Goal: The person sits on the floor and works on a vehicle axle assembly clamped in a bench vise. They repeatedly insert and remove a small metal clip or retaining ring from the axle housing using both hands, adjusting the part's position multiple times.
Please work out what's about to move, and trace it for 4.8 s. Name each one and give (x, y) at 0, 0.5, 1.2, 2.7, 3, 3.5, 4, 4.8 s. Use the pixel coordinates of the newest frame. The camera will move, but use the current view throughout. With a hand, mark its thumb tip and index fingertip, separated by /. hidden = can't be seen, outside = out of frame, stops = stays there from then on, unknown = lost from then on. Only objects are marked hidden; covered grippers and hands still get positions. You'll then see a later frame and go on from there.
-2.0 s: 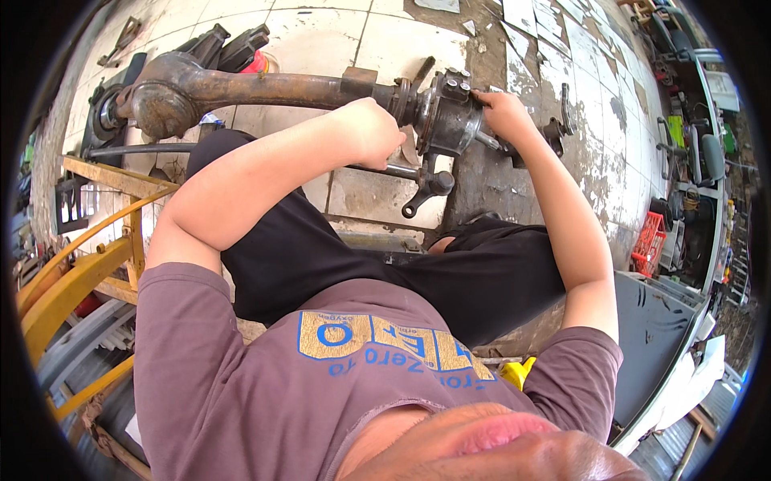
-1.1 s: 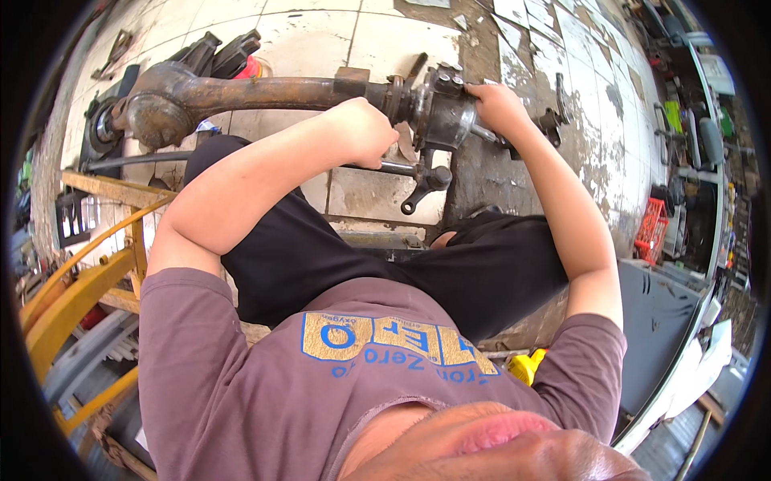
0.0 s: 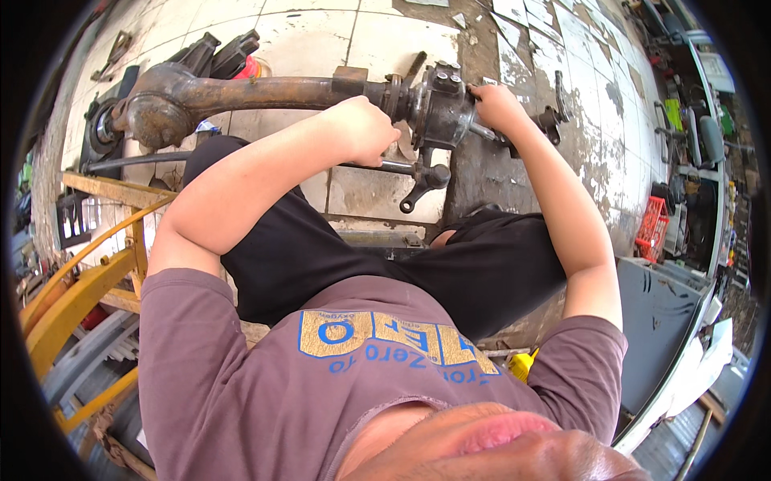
left hand: (369, 164)/(382, 141) (371, 162)/(377, 142) (373, 159)/(376, 141) (369, 164)/(378, 139) (368, 164)/(376, 141) (370, 161)/(377, 144) (370, 164)/(377, 144) (388, 144)/(402, 116)
right hand: (479, 102)/(465, 90) (479, 101)/(464, 90) (478, 107)/(471, 103) (468, 108)/(464, 96) (469, 109)/(462, 92) (471, 110)/(462, 92) (473, 113)/(464, 96) (486, 115)/(466, 92)

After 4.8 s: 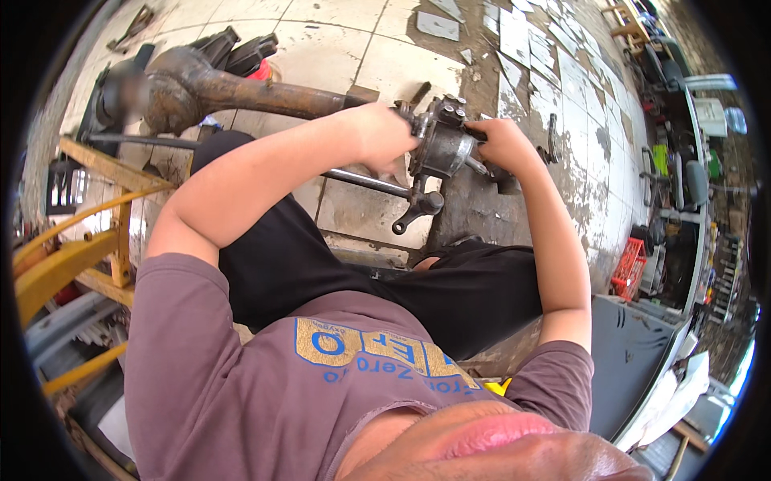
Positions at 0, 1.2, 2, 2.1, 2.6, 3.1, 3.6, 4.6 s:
dark folded piece of sandpaper: (476, 133) (449, 109) (451, 109) (454, 103) (475, 103) (451, 106) stops
left hand: (389, 166)/(406, 141) (450, 101)/(449, 95) (439, 99)/(431, 89) (443, 93)/(436, 83) (412, 148)/(423, 122) (366, 179)/(383, 159) (367, 176)/(388, 146) (368, 176)/(387, 150)
right hand: (483, 150)/(467, 126) (457, 124)/(454, 102) (454, 118)/(449, 85) (460, 109)/(451, 85) (479, 120)/(468, 95) (457, 126)/(453, 119) (459, 128)/(458, 127) (452, 126)/(443, 109)

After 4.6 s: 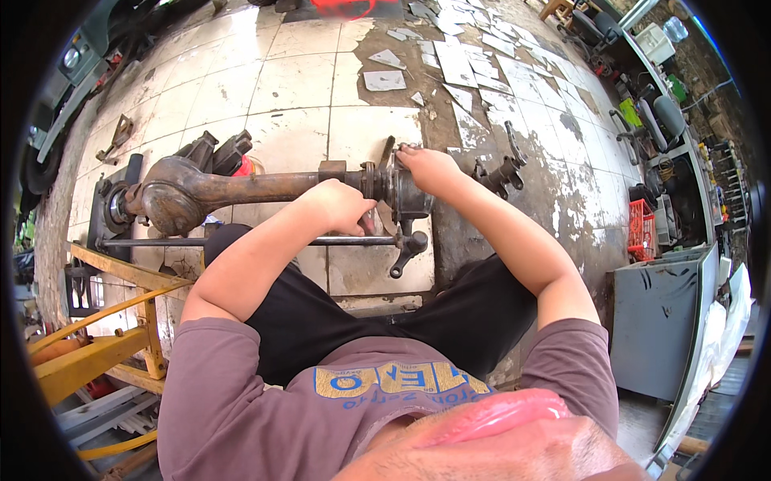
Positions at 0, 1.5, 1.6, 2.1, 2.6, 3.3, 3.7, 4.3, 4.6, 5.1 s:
right hand: (413, 170)/(401, 158) (422, 167)/(403, 153) (421, 165)/(401, 150) (416, 165)/(402, 155) (424, 164)/(410, 153) (410, 176)/(413, 153) (406, 175)/(414, 155) stops

